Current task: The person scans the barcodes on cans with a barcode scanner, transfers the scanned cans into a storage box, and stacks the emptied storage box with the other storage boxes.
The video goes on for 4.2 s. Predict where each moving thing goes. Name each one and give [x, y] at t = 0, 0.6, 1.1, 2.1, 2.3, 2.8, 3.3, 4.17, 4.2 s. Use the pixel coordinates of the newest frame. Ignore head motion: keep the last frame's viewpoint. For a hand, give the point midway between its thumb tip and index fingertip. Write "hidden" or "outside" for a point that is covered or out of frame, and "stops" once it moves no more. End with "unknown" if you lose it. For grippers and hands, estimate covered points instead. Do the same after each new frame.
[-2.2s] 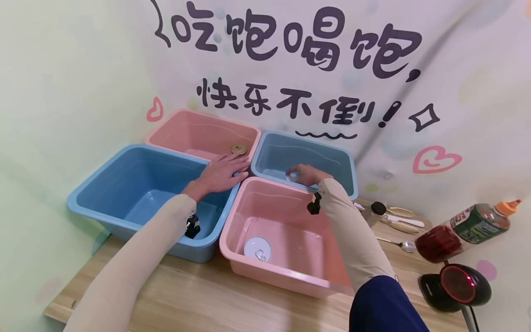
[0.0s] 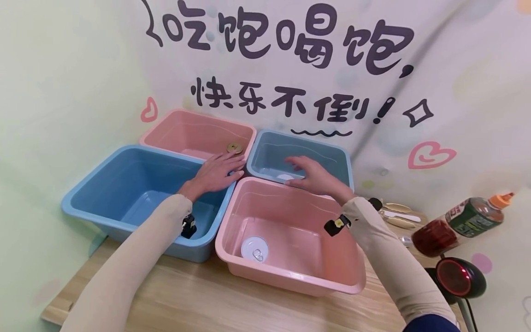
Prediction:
yellow-label pull-tab can: [255, 251] [255, 251] [255, 251] [259, 246] [259, 246] [257, 248] [257, 247] [270, 238] [271, 237]
right hand: [283, 173] [257, 220] [249, 243] [252, 243] [251, 244] [247, 254] [247, 253] [264, 242] [265, 240]

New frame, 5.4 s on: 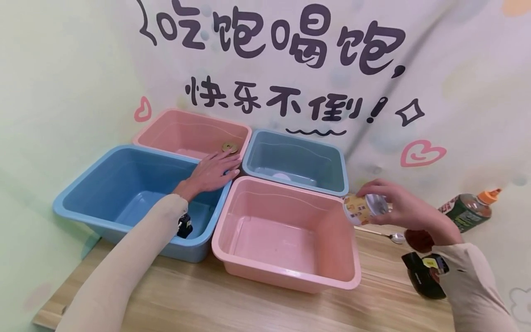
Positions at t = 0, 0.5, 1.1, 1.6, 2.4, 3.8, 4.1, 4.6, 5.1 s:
yellow-label pull-tab can: [365, 209] [400, 228] [420, 246] [423, 250] [423, 250] [430, 256] [429, 255] [424, 257] [420, 256]
right hand: [360, 211] [395, 228] [416, 244] [418, 248] [422, 243] [430, 256] [430, 256] [424, 250] [423, 248]

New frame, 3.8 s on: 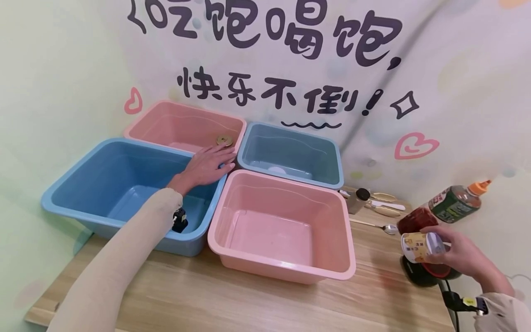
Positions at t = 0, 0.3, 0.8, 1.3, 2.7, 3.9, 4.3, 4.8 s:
yellow-label pull-tab can: [422, 247] [422, 246] [417, 249] [413, 247] [370, 180] [315, 170] [310, 173] [310, 175]
right hand: [422, 247] [423, 247] [417, 242] [416, 240] [365, 174] [309, 168] [306, 173] [304, 176]

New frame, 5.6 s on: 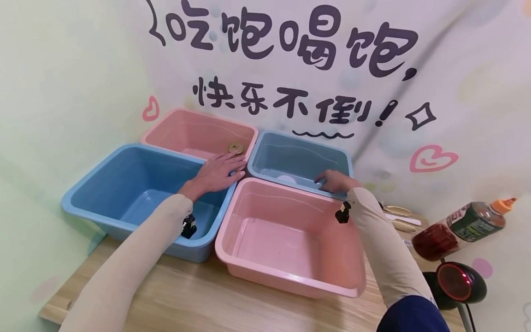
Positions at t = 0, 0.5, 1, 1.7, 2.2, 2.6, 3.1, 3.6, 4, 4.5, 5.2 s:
large pink plastic storage box: [289, 239] [289, 239] [289, 239] [289, 239] [289, 239] [289, 239] [289, 239] [296, 239] [299, 240] stops
right hand: [316, 185] [321, 178] [333, 184] [350, 203] [359, 223] [352, 229] [351, 231] [357, 233] [361, 234] stops

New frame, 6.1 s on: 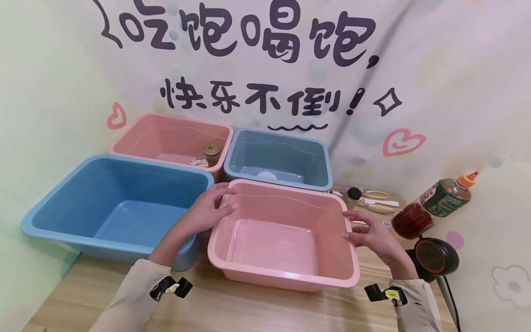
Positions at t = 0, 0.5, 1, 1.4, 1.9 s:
large pink plastic storage box: [283, 235] [284, 236] [284, 237] [291, 238] [298, 237]
right hand: [340, 223] [340, 223] [343, 225] [353, 229] [374, 226]

